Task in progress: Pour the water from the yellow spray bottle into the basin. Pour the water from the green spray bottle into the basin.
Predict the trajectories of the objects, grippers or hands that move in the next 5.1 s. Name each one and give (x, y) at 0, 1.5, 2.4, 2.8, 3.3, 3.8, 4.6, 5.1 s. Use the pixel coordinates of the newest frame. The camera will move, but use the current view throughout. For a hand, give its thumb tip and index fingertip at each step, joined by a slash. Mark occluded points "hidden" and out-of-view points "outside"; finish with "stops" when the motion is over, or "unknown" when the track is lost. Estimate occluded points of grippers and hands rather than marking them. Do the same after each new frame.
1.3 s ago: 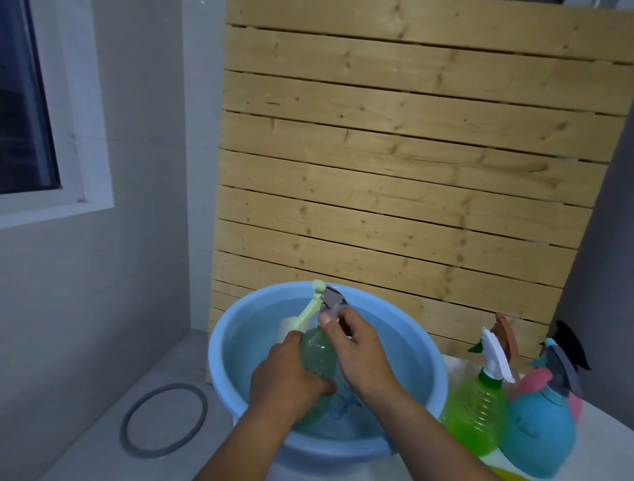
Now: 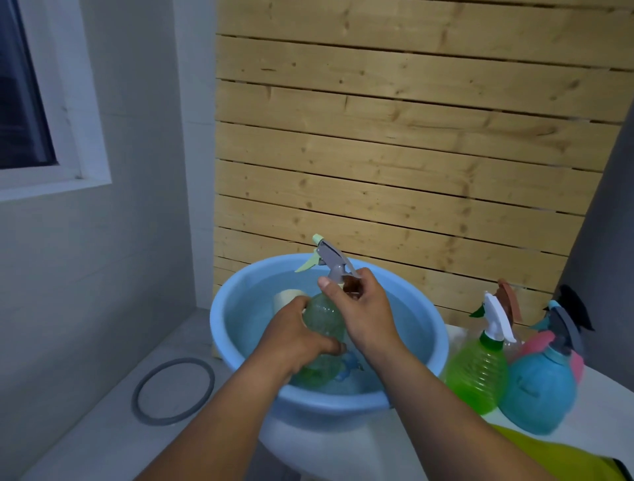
yellow spray bottle with grey trigger head: (325, 317) (310, 295) (458, 281) (573, 381) (547, 433) (556, 432) (571, 321) (469, 318)
green ribbed spray bottle: (477, 375) (477, 375) (477, 375) (477, 375) (477, 375) (485, 376) (471, 284) (370, 270)
white and green trigger spray head: (495, 318) (495, 318) (495, 318) (495, 318) (495, 318) (501, 321) (495, 203) (386, 193)
left hand: (346, 352)/(324, 314) (339, 314)/(310, 281) (405, 313)/(370, 270) (371, 350)/(362, 319) (374, 346)/(368, 317) (525, 296)/(482, 310) (519, 210)/(488, 207) (405, 207)/(375, 206)
right hand: (321, 277)/(334, 286) (307, 256)/(322, 260) (452, 233)/(468, 228) (571, 336)/(600, 337) (548, 386)/(566, 393) (571, 367)/(589, 385) (588, 249)/(597, 262) (484, 269)/(486, 276)

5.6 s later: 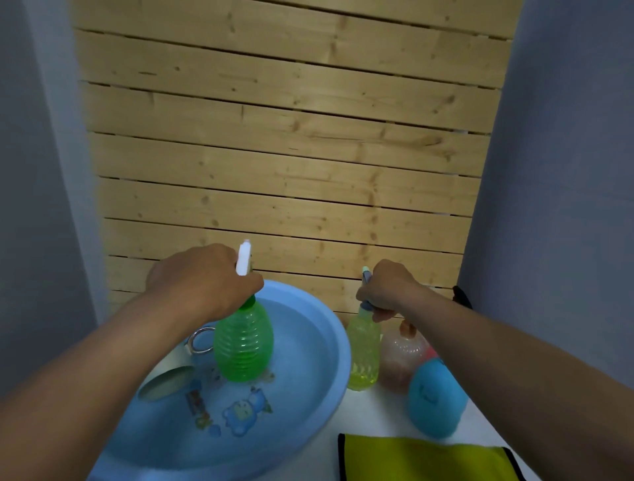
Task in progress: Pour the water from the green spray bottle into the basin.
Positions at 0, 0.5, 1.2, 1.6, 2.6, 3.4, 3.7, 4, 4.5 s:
yellow spray bottle with grey trigger head: (364, 342) (306, 335) stops
green ribbed spray bottle: (244, 340) (226, 346) (221, 306) (205, 319) (174, 314) (169, 320) (168, 325) (165, 326) (159, 326)
white and green trigger spray head: (244, 261) (220, 248) (269, 260) (259, 281) (267, 301) (256, 345) stops
cream cup with metal ring handle: (168, 375) (168, 375) (168, 375) (168, 375) (168, 375) (168, 375) (176, 387) (170, 398) (170, 401)
left hand: (256, 272)/(235, 277) (242, 257)/(219, 269) (212, 329)/(198, 296) (190, 303)/(196, 301) (184, 316)/(176, 319) (192, 343)/(156, 312) (193, 346)/(156, 320) (191, 347)/(153, 322) (186, 346)/(145, 312)
right hand: (363, 297)/(370, 299) (203, 329)/(217, 307) (257, 257)/(263, 271) (251, 290)/(254, 294) (260, 312)/(282, 287) (211, 358)/(215, 350) (215, 377)/(209, 359) (182, 412)/(199, 385) (191, 401)/(198, 392)

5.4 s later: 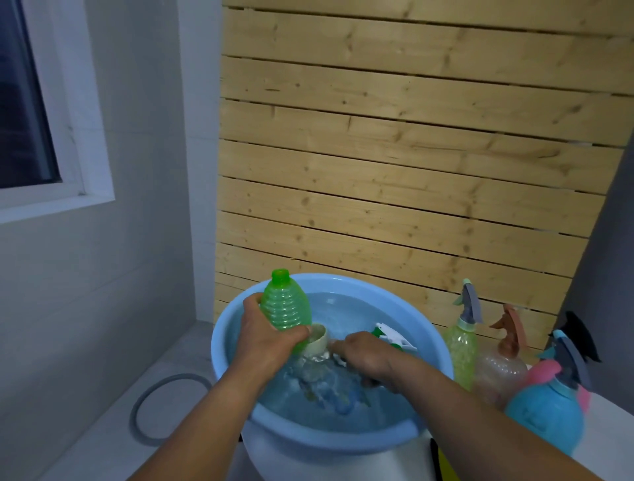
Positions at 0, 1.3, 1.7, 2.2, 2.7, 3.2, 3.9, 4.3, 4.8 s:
green ribbed spray bottle: (285, 310) (300, 328) stops
cream cup with metal ring handle: (314, 341) (324, 288) (324, 291) (323, 291) (325, 293) (325, 291) (323, 290) (322, 290) (319, 287)
left hand: (315, 330)/(272, 296) (317, 355)/(284, 321) (315, 356)/(283, 322) (316, 356)/(283, 322) (315, 356)/(283, 324) (316, 358)/(285, 325) (314, 361)/(284, 325) stops
right hand: (330, 344)/(340, 361) (360, 272)/(377, 298) (361, 270)/(380, 295) (359, 268)/(377, 293) (359, 269)/(375, 293) (356, 268)/(375, 289) (355, 267)/(375, 287) stops

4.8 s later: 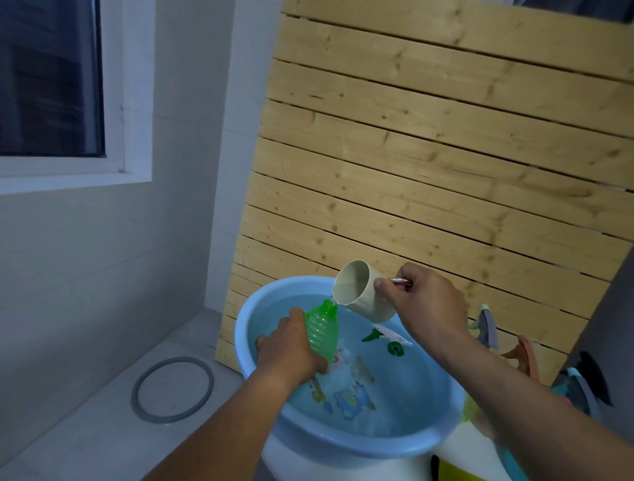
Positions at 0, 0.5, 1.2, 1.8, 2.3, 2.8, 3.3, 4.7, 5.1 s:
green ribbed spray bottle: (322, 332) (322, 333) (323, 334) (324, 337) (323, 337) (313, 330) (313, 344) (317, 358) (318, 360)
cream cup with metal ring handle: (364, 291) (364, 288) (360, 289) (358, 285) (354, 279) (358, 335) (348, 341) (355, 320) (356, 319)
left hand: (329, 363)/(305, 324) (329, 365)/(306, 326) (327, 366)/(304, 327) (327, 369)/(306, 327) (329, 369)/(306, 327) (327, 362)/(306, 308) (319, 377)/(303, 328) (312, 382)/(312, 337) (313, 381)/(314, 339)
right hand: (379, 276)/(399, 296) (380, 277)/(400, 296) (375, 281)/(392, 294) (371, 284)/(389, 294) (367, 293)/(380, 296) (369, 332)/(381, 340) (360, 340)/(373, 359) (375, 316)/(386, 340) (376, 316)/(390, 341)

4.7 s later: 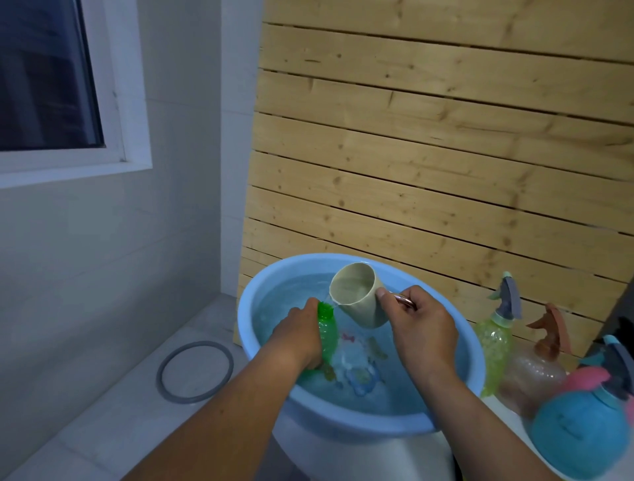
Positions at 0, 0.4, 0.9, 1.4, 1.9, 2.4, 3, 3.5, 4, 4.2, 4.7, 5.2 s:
green ribbed spray bottle: (325, 335) (326, 337) (328, 338) (328, 339) (329, 339) (329, 340) (329, 333) (321, 301) (324, 297) (329, 300) (343, 314) (342, 321)
white and green trigger spray head: (386, 302) (386, 302) (386, 302) (386, 302) (386, 302) (386, 302) (386, 302) (386, 302) (386, 302) (386, 302) (368, 284) (381, 211)
cream cup with metal ring handle: (360, 294) (357, 293) (359, 294) (359, 292) (360, 292) (357, 291) (359, 290) (361, 284) (341, 297) (305, 271) stops
left hand: (321, 360)/(319, 315) (322, 358)/(321, 316) (321, 363)/(322, 316) (324, 364)/(323, 316) (325, 367)/(323, 316) (325, 370)/(323, 317) (334, 364)/(323, 306) (338, 320)/(313, 269) (340, 320)/(314, 268) (344, 325)/(319, 275) (360, 340)/(335, 286) (363, 346)/(335, 291)
right hand: (382, 289)/(396, 314) (384, 289)/(400, 314) (382, 290)/(398, 312) (382, 289)/(400, 313) (380, 290)/(394, 309) (379, 291)/(393, 310) (384, 287)/(395, 306) (368, 297)/(382, 304) (351, 315)/(353, 320) (378, 296)/(386, 316) (382, 313)/(390, 312) (383, 257)/(383, 272)

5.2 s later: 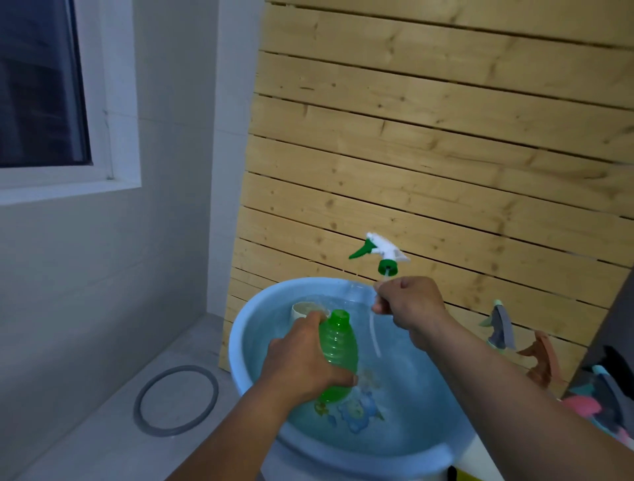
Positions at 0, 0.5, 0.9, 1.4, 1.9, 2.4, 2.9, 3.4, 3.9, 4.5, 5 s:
green ribbed spray bottle: (338, 353) (341, 358) (337, 352) (337, 355) (337, 359) (339, 367) stops
white and green trigger spray head: (383, 251) (405, 197) (373, 250) (359, 293) (351, 306) (349, 309) (352, 311) (352, 311) (351, 312) (355, 308) (357, 314)
left hand: (360, 380)/(331, 321) (362, 383)/(331, 323) (357, 375)/(329, 325) (356, 383)/(334, 332) (358, 383)/(336, 322) (354, 392)/(350, 338) (355, 397)/(353, 353) (357, 398)/(358, 349) (356, 395)/(356, 342) (357, 393)/(351, 339) (360, 397)/(356, 350)
right hand: (378, 286)/(379, 303) (374, 239)/(368, 253) (352, 281)/(348, 296) (342, 311)/(346, 309) (342, 312)/(335, 313) (336, 326)/(353, 331) (332, 330)/(356, 333) (333, 332)/(350, 330) (336, 336)/(337, 326) (348, 318)/(333, 327) (331, 331)/(356, 329)

